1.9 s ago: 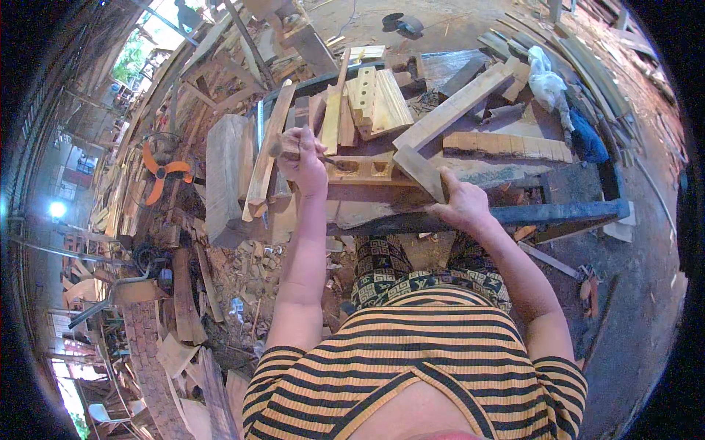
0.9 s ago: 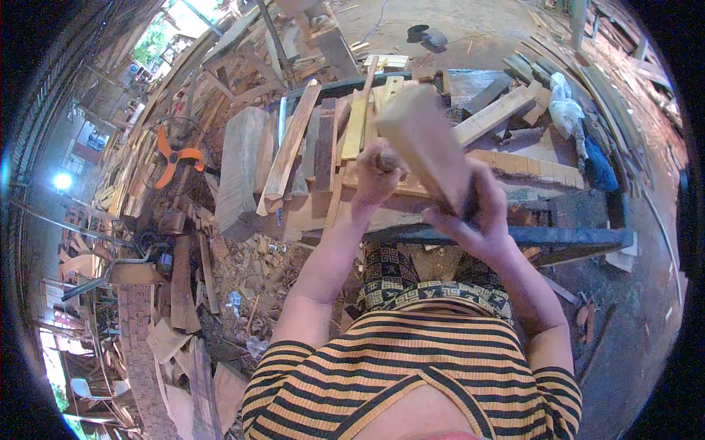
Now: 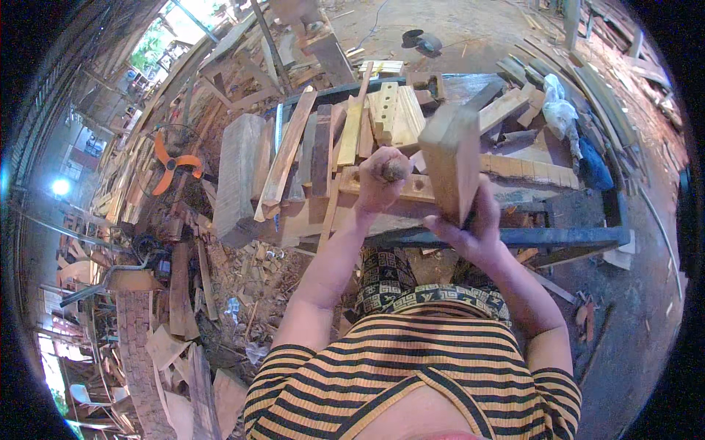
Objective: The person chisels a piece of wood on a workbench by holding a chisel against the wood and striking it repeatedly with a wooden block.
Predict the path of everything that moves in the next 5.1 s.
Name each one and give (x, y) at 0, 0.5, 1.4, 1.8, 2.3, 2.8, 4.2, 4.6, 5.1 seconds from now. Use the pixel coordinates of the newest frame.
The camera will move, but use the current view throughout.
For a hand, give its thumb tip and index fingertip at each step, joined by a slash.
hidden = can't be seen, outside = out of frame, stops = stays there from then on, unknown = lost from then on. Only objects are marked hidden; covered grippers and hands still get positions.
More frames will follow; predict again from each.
wooden-handled chisel: (389, 173) hidden hidden hidden (332, 150) (333, 149) hidden hidden (380, 165)
rectangular wooden mallet block: (452, 161) (409, 188) (414, 173) (415, 176) (432, 174) (431, 190) (406, 170) (407, 170) (442, 154)
left hand: (409, 173)/(403, 158) (409, 167)/(406, 160) (406, 162)/(398, 150) (409, 167)/(404, 153) (351, 138)/(347, 138) (352, 136)/(349, 139) (405, 156)/(397, 150) (403, 171)/(395, 161) (399, 162)/(394, 155)
right hand: (438, 219)/(457, 177) (419, 229)/(435, 192) (429, 225)/(442, 189) (430, 232)/(440, 193) (435, 215)/(452, 185) (433, 222)/(451, 194) (422, 215)/(435, 180) (424, 220)/(435, 189) (430, 214)/(447, 176)

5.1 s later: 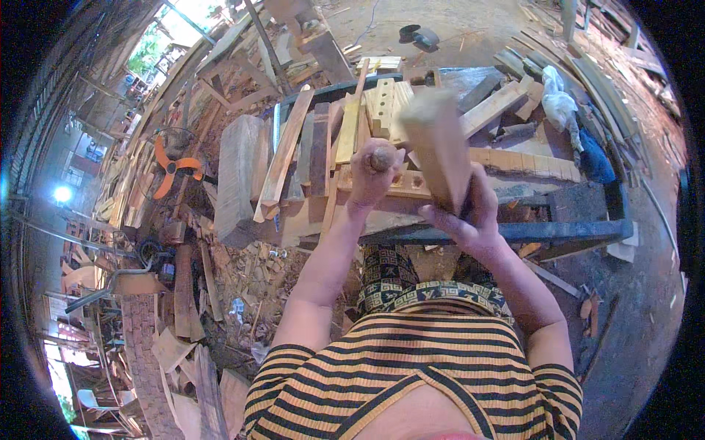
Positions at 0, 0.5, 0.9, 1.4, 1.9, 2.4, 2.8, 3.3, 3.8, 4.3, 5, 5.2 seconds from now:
wooden-handled chisel: (378, 163) (382, 163) (385, 163) (387, 163) (389, 164) (329, 154) (319, 153) (355, 151) (386, 159) (388, 159) (387, 160) (377, 165)
rectangular wooden mallet block: (438, 151) (413, 172) (438, 164) (419, 182) (434, 171) (441, 185) (438, 187) (438, 159) (438, 145) (485, 142) (429, 150) (407, 168)
left hand: (397, 159)/(392, 152) (398, 162)/(396, 152) (403, 160)/(397, 149) (406, 164)/(400, 154) (402, 164)/(398, 154) (344, 138)/(342, 143) (333, 133)/(332, 140) (368, 142)/(370, 143) (396, 159)/(390, 150) (401, 159)/(392, 148) stops
right hand: (428, 212)/(445, 173) (423, 218)/(440, 176) (431, 208)/(459, 166) (423, 223)/(438, 189) (436, 216)/(445, 185) (451, 219)/(466, 194) (449, 222)/(465, 195) (447, 209)/(457, 170) (433, 210)/(446, 175) (433, 199)/(454, 169) (428, 210)/(445, 177) (420, 213)/(433, 183)

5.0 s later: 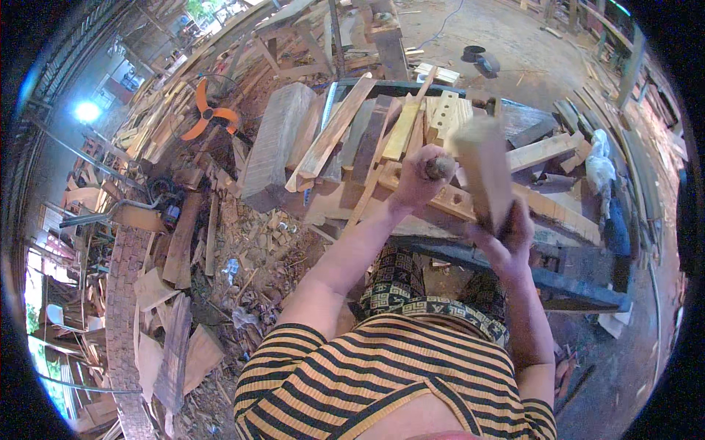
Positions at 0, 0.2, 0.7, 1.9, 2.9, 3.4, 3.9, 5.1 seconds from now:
wooden-handled chisel: (436, 169) (428, 171) hidden (394, 141) (428, 164) (441, 164) (412, 155) (400, 139)
rectangular wooden mallet block: (485, 174) (457, 184) (451, 192) (475, 201) (471, 173) (514, 170) (474, 196) (474, 199)
left hand: (449, 175)/(447, 162) (452, 174)/(447, 158) (453, 176)/(454, 164) (418, 137)/(413, 137) (445, 169)/(443, 154) (451, 173)/(450, 157) (436, 158)/(432, 152) (419, 131)/(412, 138)
right hand: (467, 229)/(491, 203) (456, 230)/(476, 205) (453, 236)/(470, 204) (471, 237)/(494, 215) (462, 231)/(485, 198) (479, 226)/(504, 196) (469, 230)/(492, 212) (470, 233)/(494, 217)

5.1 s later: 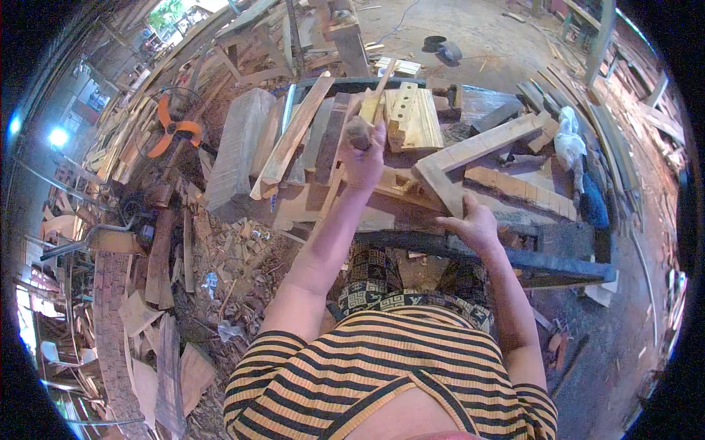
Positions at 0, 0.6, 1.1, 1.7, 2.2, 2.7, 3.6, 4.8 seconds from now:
wooden-handled chisel: (359, 135) (385, 147) (400, 152) (389, 157) (395, 156) (401, 155) hidden (380, 149)
rectangular wooden mallet block: (441, 187) (434, 157) (457, 146) (417, 162) (419, 167) (454, 155) (412, 176) (447, 184)
left hand: (378, 125)/(371, 133) (401, 147)/(395, 139) (410, 158)/(406, 146) (415, 156)/(409, 145) (412, 159)/(404, 145) (407, 163)/(405, 141) (410, 156)/(409, 146) (399, 144)/(392, 146)
right hand: (440, 222)/(463, 203) (440, 215)/(459, 190) (444, 213)/(465, 179) (427, 207)/(450, 180) (428, 222)/(441, 189) (442, 220)/(454, 189) (427, 217)/(444, 187) unknown

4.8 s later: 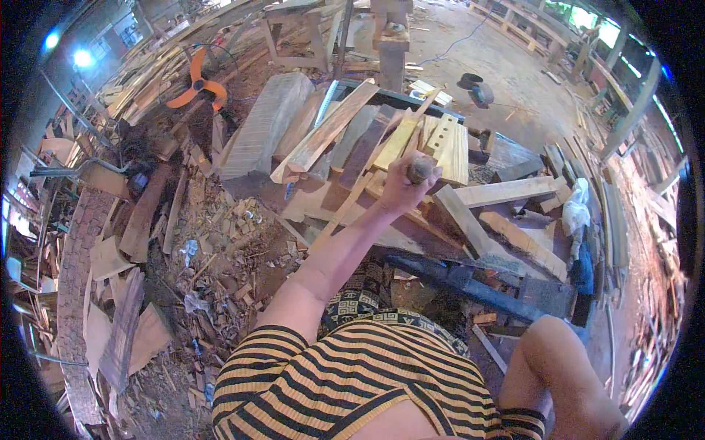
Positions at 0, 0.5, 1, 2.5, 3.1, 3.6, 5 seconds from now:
wooden-handled chisel: (418, 172) (421, 170) (421, 172) (408, 171) (409, 160) (399, 155) (413, 147)
left hand: (436, 172)/(430, 172) (436, 172)/(431, 172) (437, 173)/(431, 171) (430, 173)/(424, 173) (429, 164)/(422, 163) (421, 154)/(414, 154) (437, 154)/(428, 151)

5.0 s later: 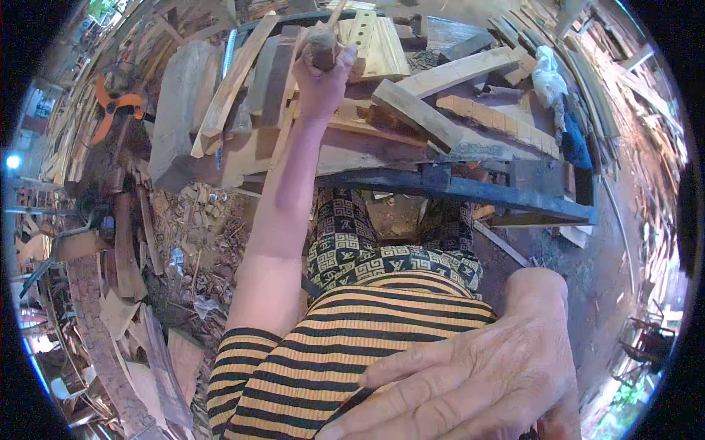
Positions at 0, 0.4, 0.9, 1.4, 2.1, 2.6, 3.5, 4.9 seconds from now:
right hand: outside outside (599, 430)/outside outside outside outside outside (494, 127)/(414, 85)

